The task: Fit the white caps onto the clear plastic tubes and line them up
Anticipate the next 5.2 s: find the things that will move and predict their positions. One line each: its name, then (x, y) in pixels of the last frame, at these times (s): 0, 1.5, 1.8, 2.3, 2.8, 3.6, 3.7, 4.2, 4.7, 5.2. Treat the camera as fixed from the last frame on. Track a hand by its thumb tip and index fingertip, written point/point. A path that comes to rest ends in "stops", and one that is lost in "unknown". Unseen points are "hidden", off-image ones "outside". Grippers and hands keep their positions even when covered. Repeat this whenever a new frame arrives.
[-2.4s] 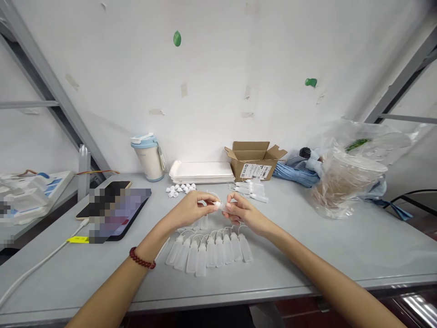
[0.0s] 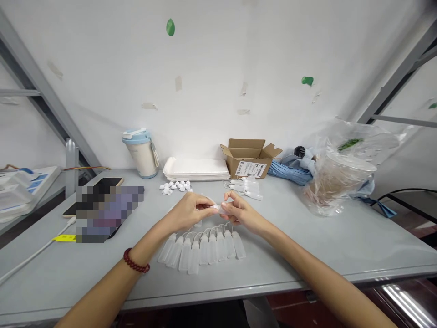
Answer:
clear plastic tube: hidden (200, 217) (205, 210) (214, 194) (213, 205) (217, 205) (217, 206) (218, 206) (219, 205) (218, 202)
white cap: hidden hidden (183, 187) (203, 199) (206, 200) (210, 200) stops
left hand: (220, 210)/(217, 218) (178, 193)/(175, 194) (186, 188)/(180, 193) (207, 201)/(203, 202) (210, 201)/(211, 204) (214, 198)/(212, 209) (215, 199)/(209, 213) (217, 205)/(216, 208) (216, 202)/(213, 211) (215, 199)/(209, 210)
right hand: (222, 203)/(227, 203) (206, 223)/(197, 220) (208, 218)/(203, 220) (217, 213)/(215, 212) (218, 216)/(222, 214) (221, 206)/(224, 204) (222, 206)/(224, 206) (222, 204)/(225, 205) (222, 202)/(226, 204) (222, 205)/(222, 203)

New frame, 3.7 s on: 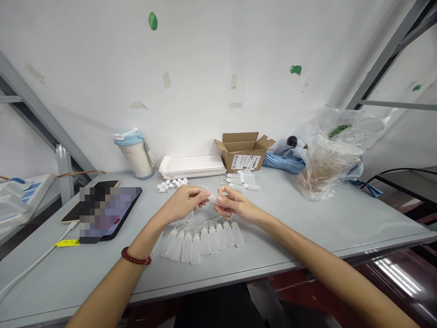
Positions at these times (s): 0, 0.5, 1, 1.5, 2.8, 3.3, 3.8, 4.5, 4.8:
clear plastic tube: (214, 199) (215, 199) (215, 198) (215, 195) (232, 178) (233, 184) hidden hidden hidden
white cap: (208, 195) (210, 196) (209, 195) (208, 195) (227, 179) (227, 182) hidden hidden hidden
clear plastic tube: (190, 216) (190, 216) (190, 216) (190, 216) (190, 216) (190, 216) (188, 214) (206, 191) (204, 193)
white cap: hidden hidden hidden hidden hidden (185, 187) (188, 189) (194, 187) (200, 187)
left hand: (211, 193)/(207, 206) (214, 198)/(214, 202) (213, 196)/(211, 204) (212, 193)/(207, 204) (182, 184)/(183, 189) (188, 188)/(193, 186) (187, 190)/(195, 191) (198, 189)/(198, 187) (203, 188)/(201, 187)
right hand: (219, 198)/(221, 198) (218, 197)/(222, 198) (219, 195)/(223, 197) (219, 198)/(219, 197) (233, 179)/(229, 177) (230, 183)/(225, 178) (197, 215)/(190, 215) (211, 201)/(206, 200) (212, 205)/(205, 204)

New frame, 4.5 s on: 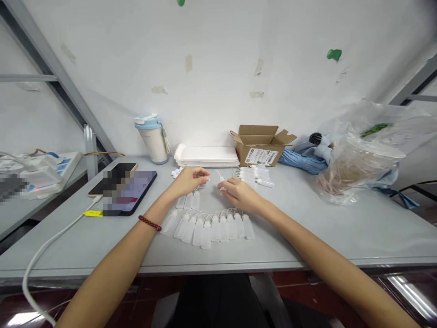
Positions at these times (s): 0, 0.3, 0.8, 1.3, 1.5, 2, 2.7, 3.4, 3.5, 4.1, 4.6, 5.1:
clear plastic tube: (221, 180) (219, 182) (222, 183) (224, 186) (226, 186) (227, 188) (223, 180) (225, 180) (225, 179) (224, 184) (221, 181) (225, 184)
white cap: (207, 177) (213, 177) (216, 178) (215, 182) (215, 180) (216, 183) (213, 180) (217, 180) (217, 179) (216, 184) stops
left hand: (211, 179)/(211, 177) (217, 178)/(215, 177) (218, 179)/(217, 178) (219, 181)/(218, 184) (219, 182)/(219, 181) (219, 183)/(219, 185) (219, 176)/(209, 191) (222, 178)/(220, 185) (220, 175)/(218, 187) (222, 185)/(217, 190) (220, 181)/(215, 190) (219, 180)/(215, 191)
right hand: (223, 192)/(217, 190) (224, 196)/(217, 194) (225, 186)/(225, 187) (223, 186)/(229, 186) (224, 184)/(230, 184) (225, 185)/(229, 185) (224, 187)/(221, 181) (230, 178)/(225, 178) (229, 179)/(225, 178) (225, 183)/(223, 188) (224, 181)/(221, 186) (223, 186)/(217, 182)

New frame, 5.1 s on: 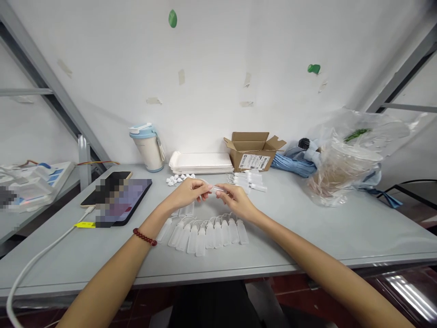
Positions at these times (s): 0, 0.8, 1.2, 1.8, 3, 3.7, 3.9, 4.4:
clear plastic tube: (216, 190) (223, 180) (239, 171) (244, 171) (243, 175) hidden hidden hidden
white cap: (210, 190) (215, 179) (233, 168) (238, 169) (236, 174) hidden hidden hidden
white cap: hidden hidden hidden hidden (178, 185) (181, 176) (182, 175) (187, 176)
left hand: (212, 186)/(209, 196) (191, 173)/(191, 182) (172, 179)/(172, 180) (176, 182)/(178, 182) (167, 189)/(176, 185) (183, 175)/(182, 170) (182, 175)/(181, 170) (189, 174)/(188, 170)
right hand: (216, 191)/(211, 188) (223, 183)/(219, 179) (238, 171)/(236, 169) (244, 172)/(242, 169) (243, 174)/(241, 171) (209, 203)/(198, 198) (199, 214)/(189, 206) (196, 218)/(187, 210)

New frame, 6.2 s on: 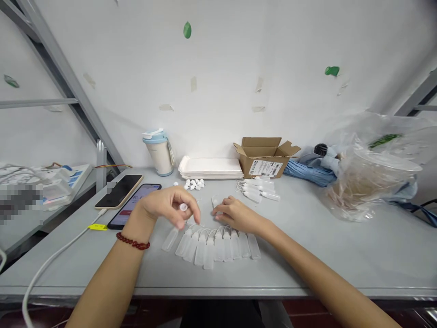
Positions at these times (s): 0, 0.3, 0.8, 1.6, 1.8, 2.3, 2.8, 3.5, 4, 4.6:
clear plastic tube: (215, 203) (215, 198) (223, 186) (215, 195) (216, 191) (218, 193) (224, 192) (227, 194) stops
white cap: (183, 207) (201, 185) (203, 188) (210, 185) (212, 182) (213, 186) (216, 192) (220, 195) stops
left hand: (190, 224)/(195, 218) (201, 180)/(206, 181) (207, 180)/(210, 184) (212, 176)/(216, 179) (213, 175)/(218, 178) (216, 179)/(215, 191) (222, 190)/(218, 195) (223, 192)/(223, 203) (227, 200)/(225, 203) (224, 189)/(223, 202)
right hand: (217, 217)/(213, 216) (223, 205)/(219, 207) (225, 196)/(228, 197) (220, 205)/(226, 205) (222, 202)/(229, 202) (224, 197)/(231, 198) (232, 188)/(235, 192) (236, 185)/(233, 191) (237, 183)/(234, 190) (231, 193)/(229, 189)

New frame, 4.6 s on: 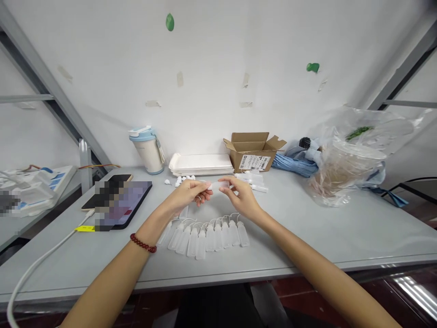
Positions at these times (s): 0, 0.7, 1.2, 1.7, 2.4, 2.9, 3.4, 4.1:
clear plastic tube: (217, 186) (216, 186) (216, 188) (227, 177) (240, 173) hidden hidden hidden
white cap: (210, 187) (210, 187) (210, 188) (220, 176) (234, 173) hidden hidden hidden
clear plastic tube: (184, 212) (184, 212) (184, 212) (184, 212) (184, 212) (184, 212) (184, 210) (214, 197)
white cap: (167, 181) (167, 181) (167, 181) (167, 181) (171, 188) (182, 180) (182, 180) (202, 186)
left hand: (213, 183)/(213, 196) (214, 185)/(209, 197) (210, 188)/(208, 192) (164, 185)/(170, 178) (168, 192)/(172, 191) (187, 183)/(184, 181) (189, 179)/(187, 177) (207, 188)/(207, 186)
right hand: (221, 186)/(218, 183) (223, 185)/(219, 186) (221, 186)/(218, 186) (231, 181)/(225, 174) (246, 172)/(240, 167) (215, 198)/(206, 195) (189, 213)/(181, 213) (217, 200)/(212, 202)

